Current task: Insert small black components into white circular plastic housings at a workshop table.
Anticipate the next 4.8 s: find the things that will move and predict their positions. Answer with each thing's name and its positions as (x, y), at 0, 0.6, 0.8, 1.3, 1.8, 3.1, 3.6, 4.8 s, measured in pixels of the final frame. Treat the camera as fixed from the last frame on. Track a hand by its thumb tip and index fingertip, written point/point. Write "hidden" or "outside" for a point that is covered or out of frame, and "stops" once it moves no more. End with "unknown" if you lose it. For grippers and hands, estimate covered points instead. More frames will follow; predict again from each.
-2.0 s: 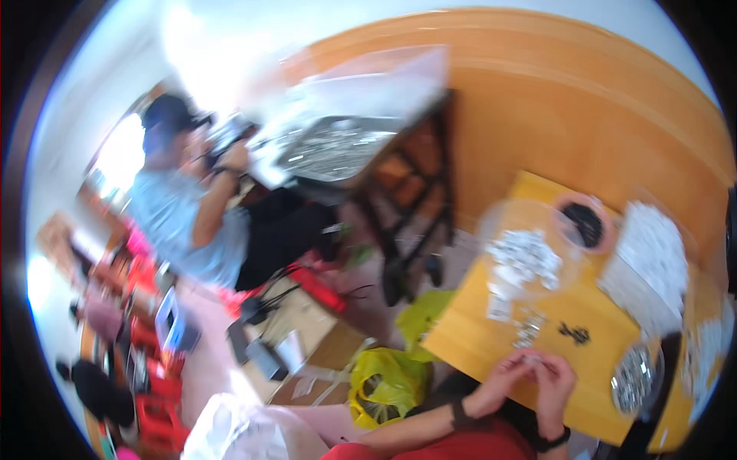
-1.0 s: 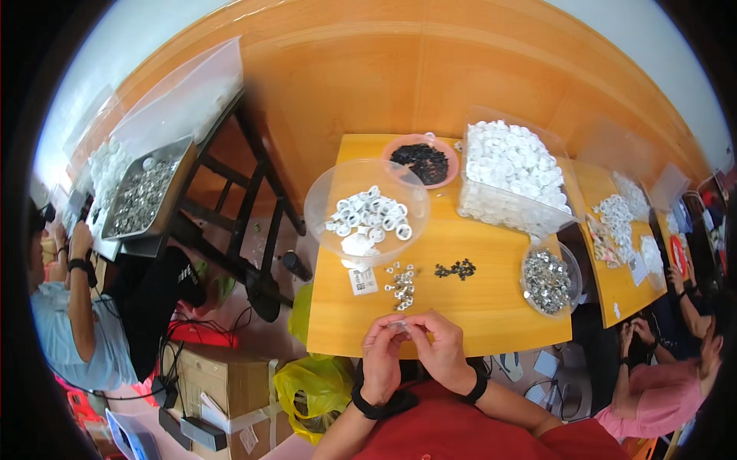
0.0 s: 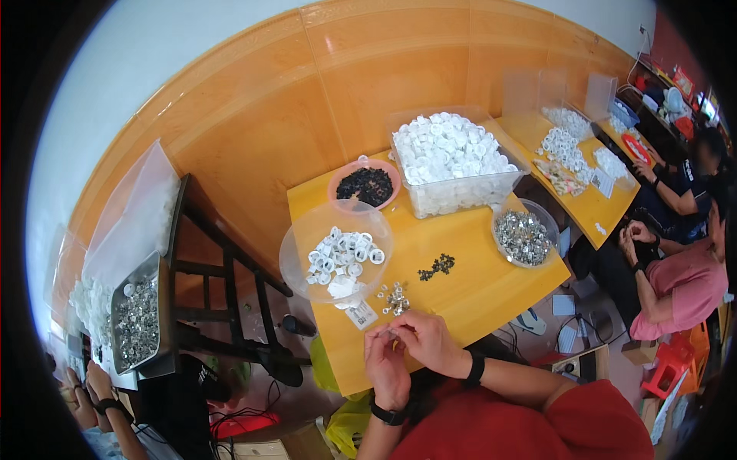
white circular plastic housing: (393, 333) (414, 311) hidden hidden hidden (422, 336) (393, 343) (424, 326)
left hand: (384, 335)/(384, 328) (411, 319)/(414, 310) (429, 319)/(435, 317) (368, 332)/(371, 326) (358, 347)/(358, 340) (419, 342)/(417, 326) (390, 347)/(383, 333) (412, 324)/(415, 318)
right hand: (397, 328)/(397, 325) (428, 311)/(426, 307) (448, 314)/(444, 307) (532, 308)/(529, 310) (542, 304)/(539, 303) (429, 334)/(427, 336) (434, 271)/(429, 269) (426, 314)/(419, 311)

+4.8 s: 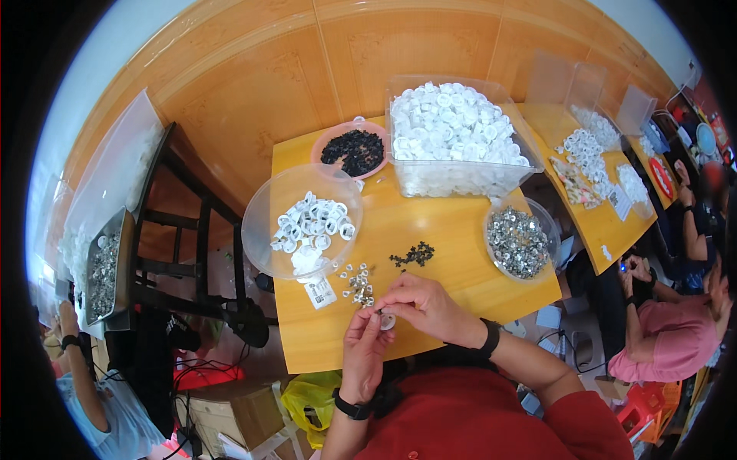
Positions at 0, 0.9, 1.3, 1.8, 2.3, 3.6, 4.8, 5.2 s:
left hand: (372, 315)/(377, 309) (367, 318)/(368, 310) (371, 319)/(370, 312) (370, 319)/(369, 298) (374, 324)/(372, 303) (394, 321)/(390, 303) (352, 300)/(353, 281) (361, 323)/(363, 318)
right hand: (388, 309)/(380, 305) (391, 312)/(389, 307) (389, 324)/(380, 312) (393, 311)/(395, 304) (386, 318)/(391, 312) (397, 310)/(397, 313) (433, 315)/(428, 309) (476, 259)/(478, 251)

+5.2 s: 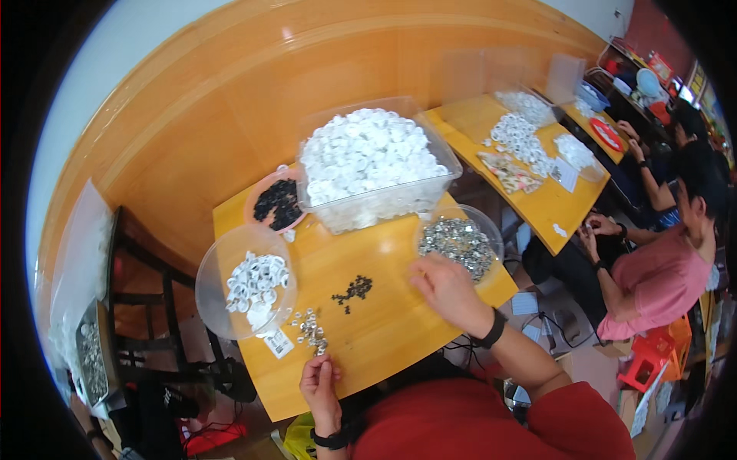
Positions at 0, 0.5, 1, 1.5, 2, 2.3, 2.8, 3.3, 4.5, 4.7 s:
handful of white plastic housings: hidden hidden hidden (337, 175) (344, 167) (366, 149) (361, 197) (364, 254) hidden hidden
small pile of black components: (355, 290) (355, 290) (355, 290) (361, 283) (358, 294) (346, 291) (331, 307) (333, 308) (334, 305) (343, 305)
left hand: (325, 362)/(326, 357) (331, 362)/(331, 358) (344, 364)/(344, 362) (389, 297)/(384, 270) (362, 307)/(360, 301) (364, 306)/(357, 290) (389, 318)/(358, 288) (387, 320)/(355, 292) (388, 324)/(363, 295) (382, 339)/(366, 314)
right hand: (417, 279)/(417, 271) (427, 187)/(431, 164) (334, 189)/(320, 151) (345, 199)/(331, 161) (348, 184)/(337, 164) (348, 155)/(346, 140) (343, 205)/(334, 194) (368, 271)/(360, 256) (307, 255)/(301, 249) (305, 252)/(304, 247)

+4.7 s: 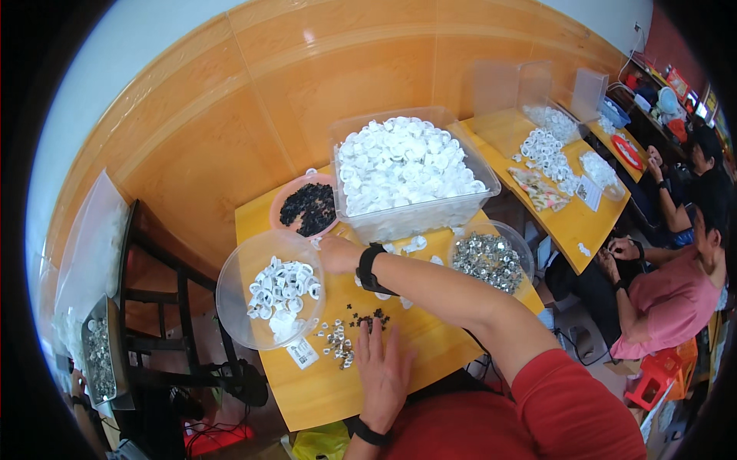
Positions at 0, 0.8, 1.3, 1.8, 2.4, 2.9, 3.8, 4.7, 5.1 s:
white circular plastic housing: (317, 243) (335, 266) stops
left hand: (408, 354)/(393, 329) (364, 378)/(361, 367) (349, 368)/(340, 350) (375, 372)/(378, 359) (352, 379)/(354, 371) (349, 376)/(344, 371) (347, 372)/(335, 373) (330, 376)/(323, 374) (332, 373)/(326, 370)
right hand: (328, 262)/(327, 257) (341, 244)/(343, 246) (353, 307)/(360, 313) (419, 332)/(418, 326) (537, 334)/(533, 335) (489, 361)/(495, 358) (489, 348)/(489, 351) (441, 373)/(443, 378) (438, 373)/(441, 376)

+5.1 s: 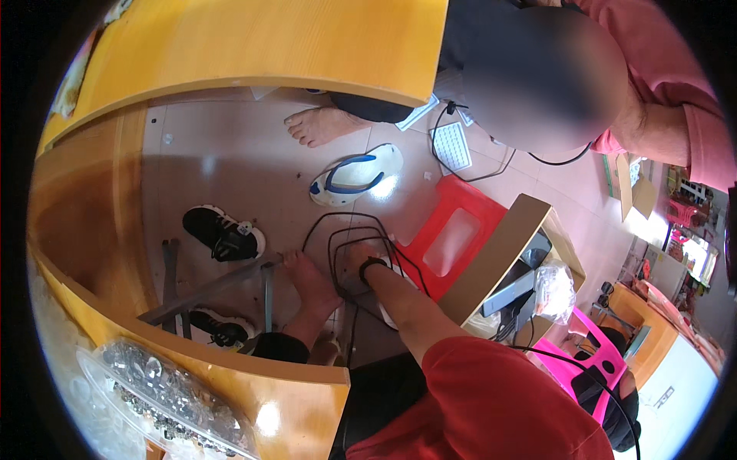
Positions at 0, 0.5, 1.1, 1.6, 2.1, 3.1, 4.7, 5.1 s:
left hand: outside outside outside outside outside (286, 459)/(276, 459) (307, 285)/(284, 277) (323, 263)/(303, 253)
right hand: (346, 260)/(353, 256) (335, 257)/(341, 253) (387, 250)/(391, 280) outside (438, 242)/(423, 246) (296, 171)/(296, 162) (261, 222)/(259, 217) (277, 201)/(275, 198)

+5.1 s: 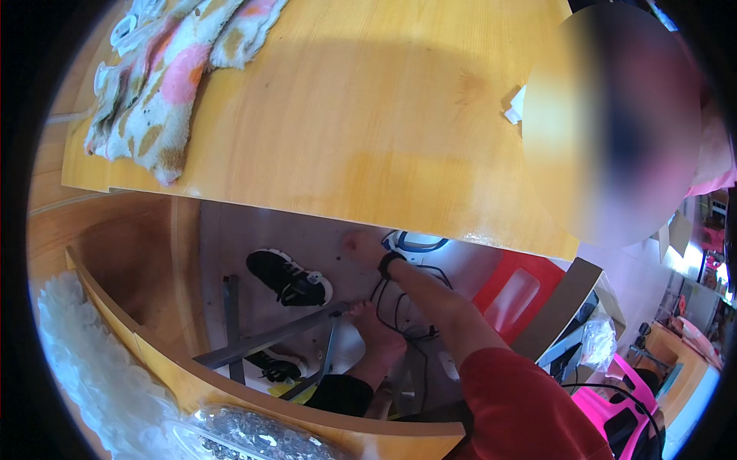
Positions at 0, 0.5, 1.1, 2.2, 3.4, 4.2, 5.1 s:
left hand: (396, 314)/(377, 303) (377, 309)/(367, 302) (381, 303)/(381, 295) (388, 298)/(402, 289) (401, 323)/(375, 297) outside outside
right hand: (349, 248)/(347, 245) (340, 260)/(340, 259) (361, 255)/(360, 252) (371, 309)/(369, 306) (398, 311)/(401, 309) (387, 323)/(388, 313) (423, 314)/(416, 307)

